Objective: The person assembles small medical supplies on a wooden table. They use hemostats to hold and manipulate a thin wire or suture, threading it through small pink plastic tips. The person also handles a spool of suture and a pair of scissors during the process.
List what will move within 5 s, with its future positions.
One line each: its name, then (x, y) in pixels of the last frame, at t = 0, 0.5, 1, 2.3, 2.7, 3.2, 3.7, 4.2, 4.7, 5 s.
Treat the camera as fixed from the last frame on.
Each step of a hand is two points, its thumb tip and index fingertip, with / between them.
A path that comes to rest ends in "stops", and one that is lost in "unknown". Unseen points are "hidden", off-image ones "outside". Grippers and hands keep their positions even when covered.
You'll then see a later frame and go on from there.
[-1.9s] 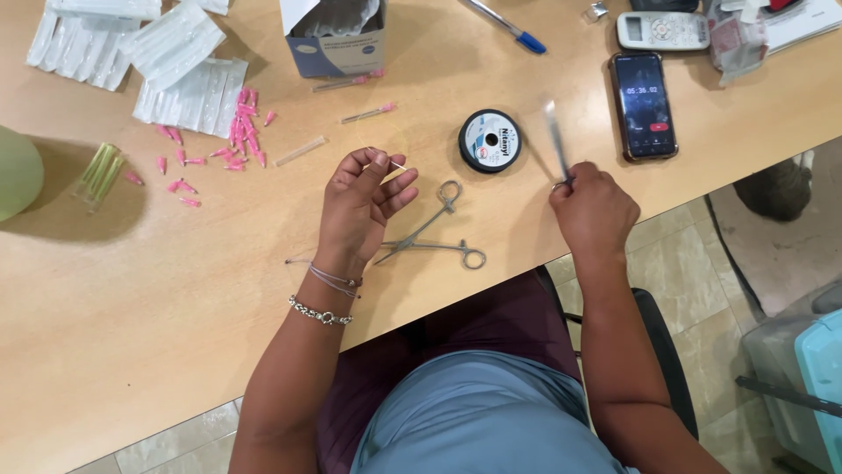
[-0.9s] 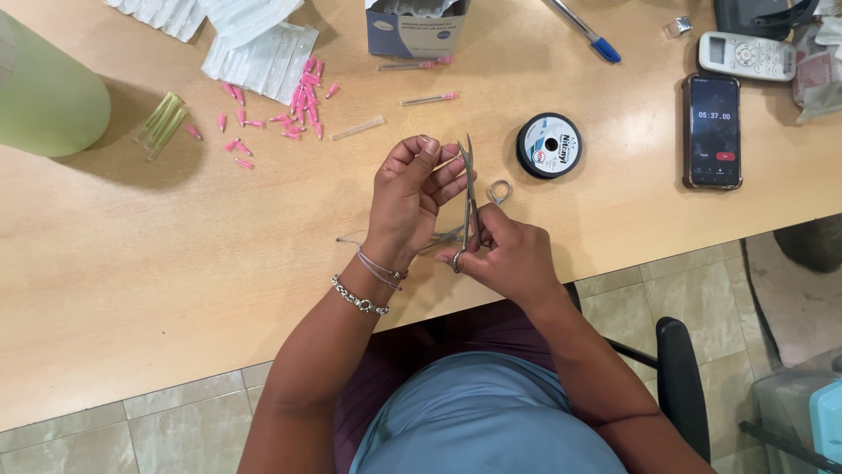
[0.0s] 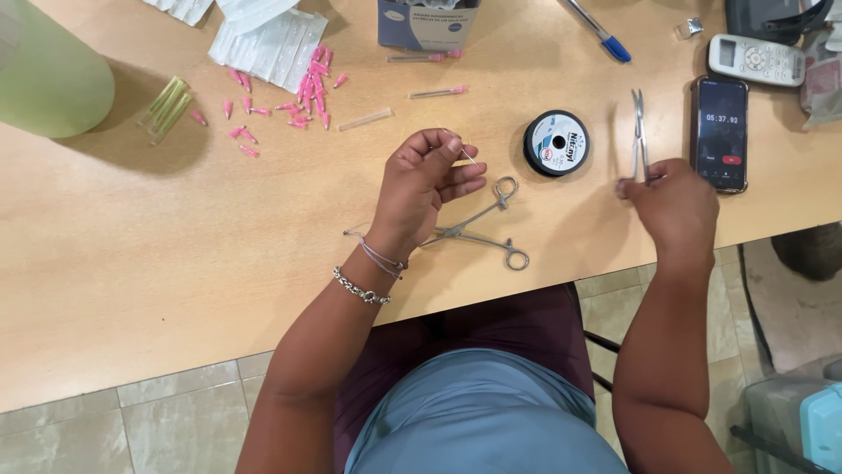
straight steel scissors: (641, 138) (616, 133) stops
thin needle with pale suture thread: (466, 153) (456, 148) (451, 135) (455, 150) (456, 150) (451, 147) (452, 147) (453, 149) (444, 134) (443, 133)
left hand: (457, 144)/(454, 145) (454, 143)/(455, 139) (450, 139)/(449, 136) (454, 144)/(456, 139) (456, 143)/(456, 141) (450, 138)/(452, 141) (452, 140)/(453, 144) (455, 149)/(453, 143) (443, 137)/(443, 137) (442, 136)/(440, 134)
right hand: (616, 185)/(645, 181) (604, 142)/(602, 130) (453, 112)/(446, 112) (451, 116)/(465, 98) (452, 113)/(466, 97) (457, 109)/(463, 98) (452, 126)/(461, 101) (456, 124)/(469, 96) (518, 253)/(506, 211) (528, 256)/(521, 218)

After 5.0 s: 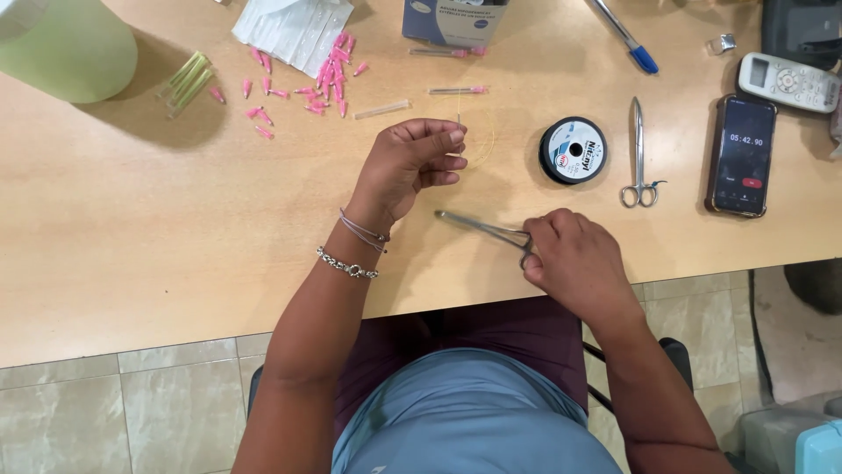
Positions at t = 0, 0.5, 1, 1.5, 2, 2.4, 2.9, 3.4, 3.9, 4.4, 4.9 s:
curved steel hemostat: (492, 230) (520, 212) (489, 165) (494, 167) (494, 166) (493, 163) (492, 161) (481, 161) (445, 125) stops
thin needle with pale suture thread: (460, 130) (458, 121) (482, 140) (485, 144) (485, 144) (483, 144) (481, 143) (457, 119) (436, 111) stops
left hand: (460, 133)/(458, 131) (460, 133)/(456, 127) (479, 151)/(477, 139) (478, 154)/(482, 140) (473, 156)/(482, 140) (471, 156)/(481, 141) (474, 154)/(479, 136) (451, 130)/(454, 117) (432, 116)/(433, 105) (433, 115)/(435, 100) (431, 114)/(434, 98)
right hand: (534, 261)/(531, 223) (503, 279)/(518, 235) (526, 215)/(463, 216) (549, 217)/(473, 223) (545, 211)/(483, 227) (512, 208)/(489, 230) (526, 207)/(483, 227) (525, 213)/(459, 222) (508, 163)/(440, 193) (504, 158)/(457, 196) (486, 164)/(462, 196)

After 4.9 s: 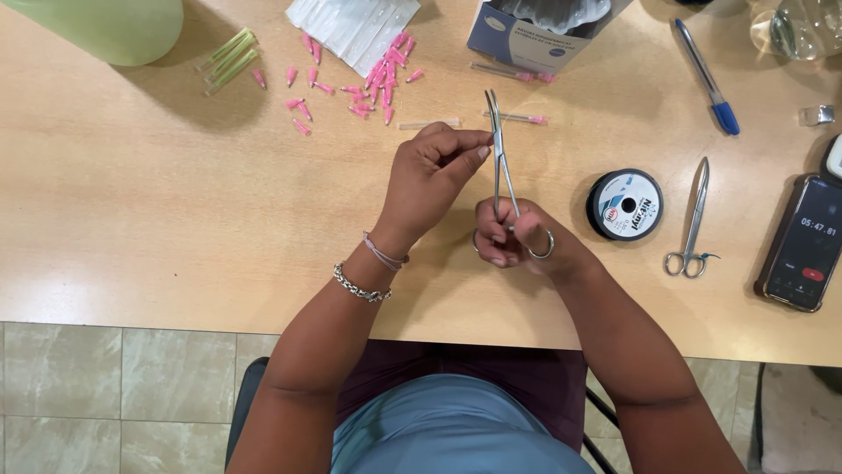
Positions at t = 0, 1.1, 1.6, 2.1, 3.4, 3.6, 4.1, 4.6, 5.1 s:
curved steel hemostat: (501, 165) (506, 167) (507, 168) (506, 169) (511, 168) (519, 182) (500, 194) (503, 188) (500, 187)
thin needle with pale suture thread: (492, 142) (496, 144) (499, 142) (499, 143) (500, 140) (454, 121) (467, 138) (479, 145) (476, 144)
left hand: (486, 149)/(492, 131) (488, 153)/(494, 135) (492, 153)/(494, 138) (490, 153)/(494, 138) (485, 150)/(490, 137) (450, 124)/(452, 127) (464, 144)/(468, 129) (474, 153)/(480, 137) (468, 153)/(478, 138)
right hand: (536, 219)/(499, 238) (550, 222)/(510, 243) (570, 216)/(483, 234) (569, 217)/(488, 239) (557, 211)/(499, 238) (517, 260)/(510, 237) (485, 271)/(513, 246) (488, 263)/(513, 244) (488, 256)/(512, 252)

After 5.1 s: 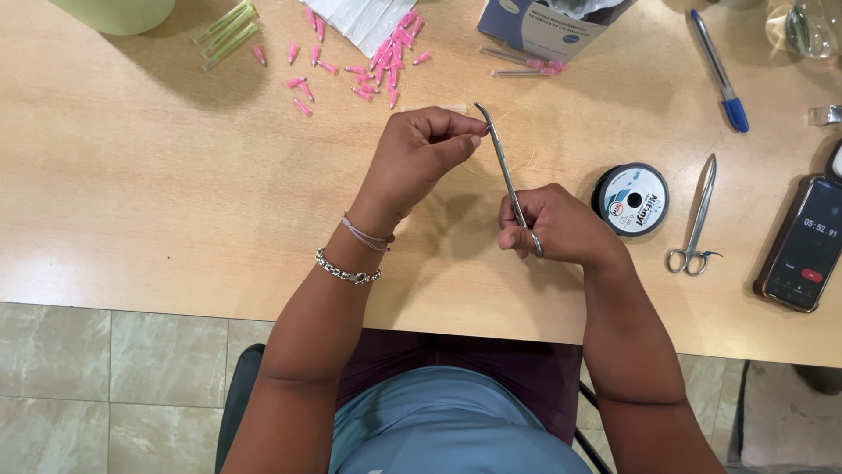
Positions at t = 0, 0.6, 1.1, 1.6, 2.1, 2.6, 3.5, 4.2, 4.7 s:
curved steel hemostat: (507, 176) (508, 178) (508, 175) (512, 176) (511, 176) (520, 178) (486, 238) (505, 224) (505, 224)
thin needle with pale suture thread: (485, 130) (488, 129) (486, 130) (489, 132) (488, 132) (479, 124) (506, 127) (522, 162) (529, 172)
left hand: (478, 140)/(488, 124) (482, 141)/(489, 127) (482, 142)/(486, 128) (482, 143)/(491, 125) (480, 143)/(490, 125) (471, 132)/(481, 113) (499, 138)/(506, 118) (514, 171)/(517, 162) (509, 182)/(514, 175)
right hand: (492, 246)/(516, 243) (487, 239)/(517, 238) (488, 236)/(522, 235) (490, 244)/(522, 238) (490, 238)/(521, 236) (497, 256)/(514, 233) (521, 296)/(506, 198) (531, 196)/(532, 192) (540, 164)/(544, 169)

